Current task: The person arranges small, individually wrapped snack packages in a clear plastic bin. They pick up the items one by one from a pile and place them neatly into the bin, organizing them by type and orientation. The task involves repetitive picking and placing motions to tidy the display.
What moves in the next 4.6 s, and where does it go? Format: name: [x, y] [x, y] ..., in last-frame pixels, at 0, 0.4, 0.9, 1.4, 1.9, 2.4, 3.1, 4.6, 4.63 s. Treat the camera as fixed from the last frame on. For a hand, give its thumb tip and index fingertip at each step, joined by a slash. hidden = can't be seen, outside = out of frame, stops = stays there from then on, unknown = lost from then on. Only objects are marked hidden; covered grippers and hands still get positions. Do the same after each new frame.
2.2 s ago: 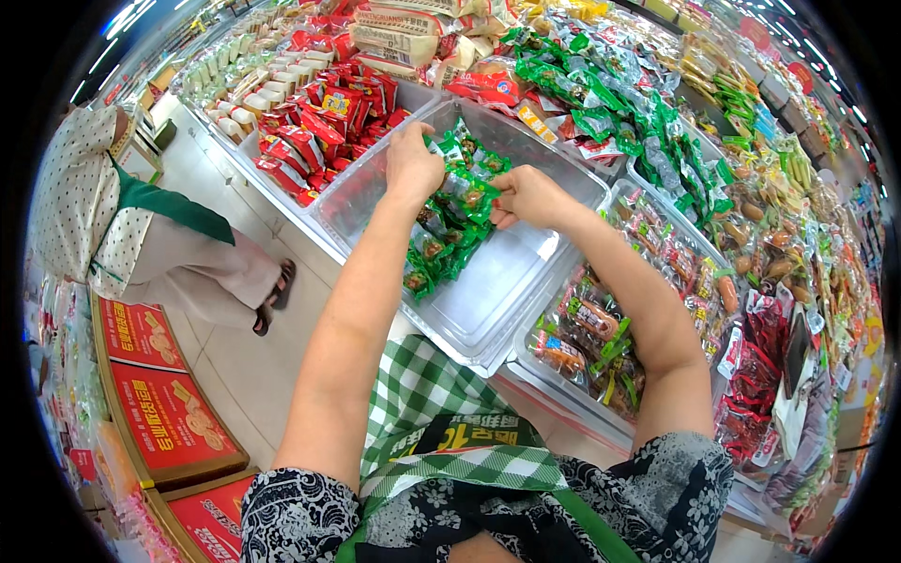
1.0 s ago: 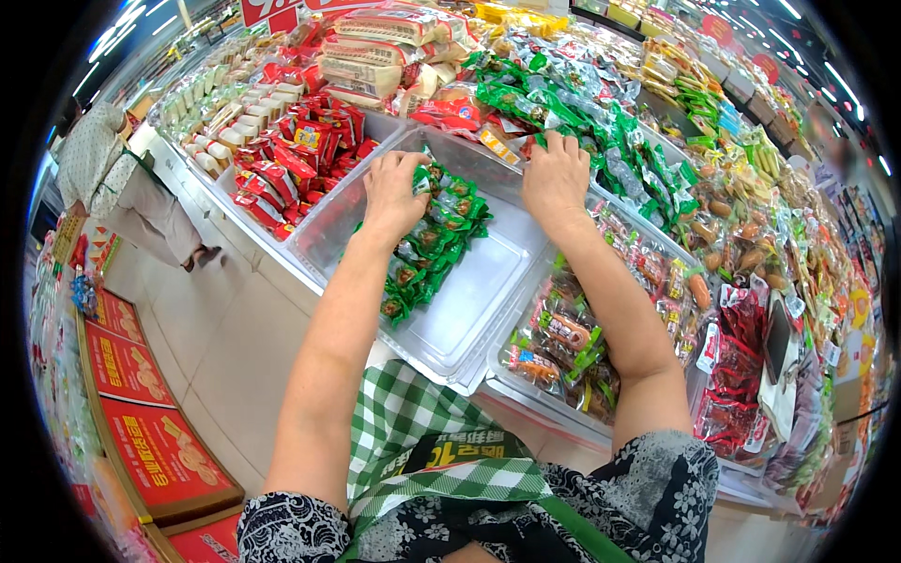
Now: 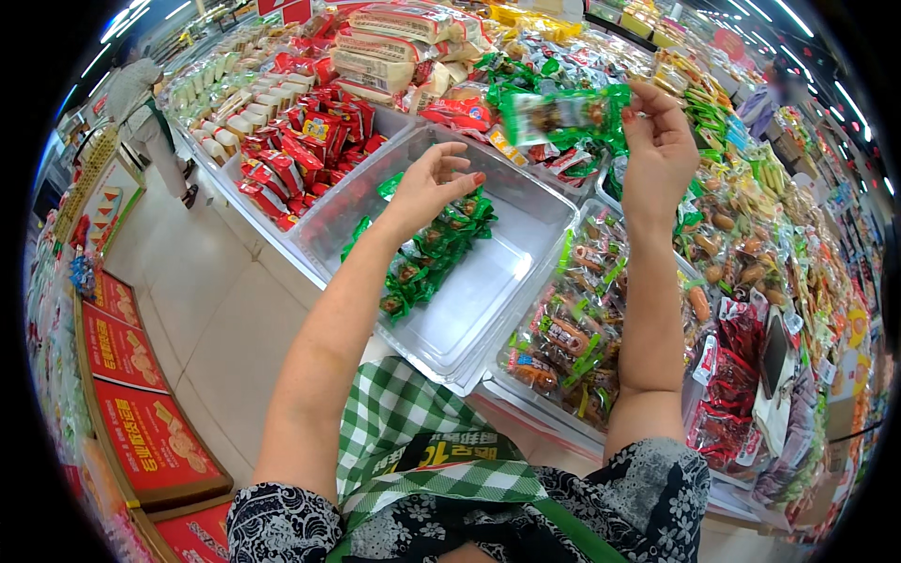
green snack packet: [563, 115] [460, 149] [422, 220] [431, 226] [443, 229] hidden hidden hidden hidden
green snack packet: hidden hidden hidden hidden [564, 135] [528, 135] [464, 168] [418, 221] [423, 219]
left hand: [475, 176]/[465, 151] [418, 133]/[426, 135] [389, 187]/[376, 168] [416, 200]/[425, 178] [426, 210]/[424, 193] [471, 183]/[462, 145] [455, 148]/[461, 157] [402, 195]/[416, 183] [403, 196]/[416, 183]
right hand: [625, 112]/[627, 86] [524, 154]/[521, 125] [456, 238]/[444, 224] [452, 241]/[441, 221] [565, 155]/[574, 130] [553, 133]/[555, 130] [506, 146]/[492, 136] [460, 245]/[440, 220] [466, 226]/[449, 202]

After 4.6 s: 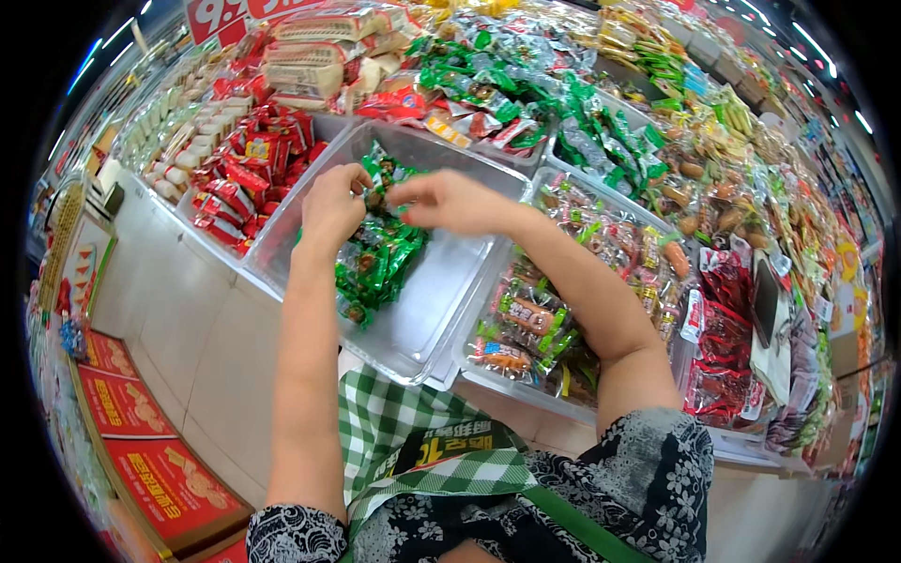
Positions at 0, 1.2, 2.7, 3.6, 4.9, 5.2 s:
bunch of green snack packets: hidden [562, 83] [418, 135] [418, 147] [391, 215] [384, 221]
left hand: [352, 198]/[364, 183] [415, 180]/[410, 147] [423, 170]/[407, 142] [391, 147]/[398, 146] [315, 286]/[351, 255] [309, 287]/[333, 254]
right hand: [417, 218]/[397, 196] [576, 58]/[568, 45] [407, 206]/[436, 121] [431, 173]/[435, 148] [412, 171]/[400, 163] [409, 175]/[401, 168]

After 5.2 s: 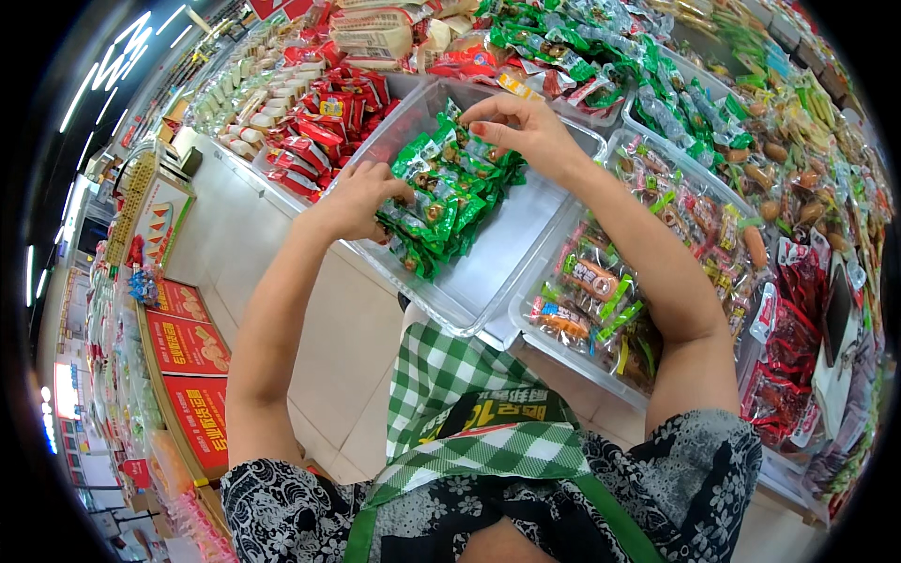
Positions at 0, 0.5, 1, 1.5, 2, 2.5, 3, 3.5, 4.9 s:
green snack packet: hidden hidden hidden [692, 110] [711, 77] [570, 110] [537, 103] [543, 146] [578, 158]
green snack packet: hidden hidden hidden hidden hidden [625, 211] [614, 183] [611, 168] [638, 123]
left hand: [376, 239]/[400, 209] [373, 247]/[384, 222] [548, 171]/[549, 155] [525, 161]/[533, 148] [536, 160]/[541, 142] [550, 125]/[562, 117] [538, 115]/[541, 100] [534, 137]/[555, 123] [552, 129]/[565, 129]
right hand: [472, 131]/[465, 124] [466, 138]/[458, 130] [591, 41]/[600, 28] [689, 120]/[707, 99] [712, 106]/[729, 109] [608, 163]/[598, 157] [601, 165]/[589, 159] [624, 140]/[595, 132] [621, 145]/[623, 115]

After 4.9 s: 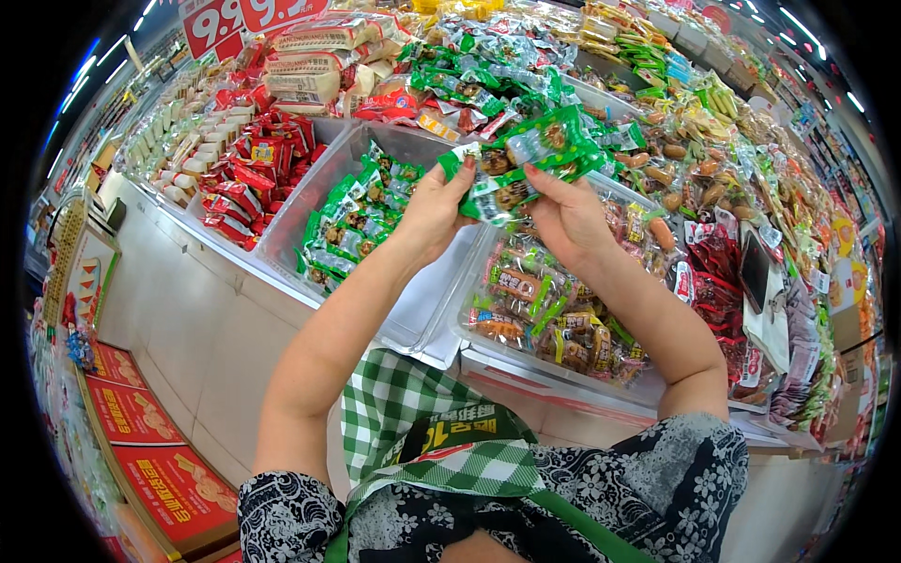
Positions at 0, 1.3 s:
green snack packet: [496, 183] [389, 175]
green snack packet: [546, 146] [411, 186]
left hand: [472, 160]/[482, 160] [412, 163]/[397, 148]
right hand: [533, 167]/[533, 142] [517, 195]/[498, 161]

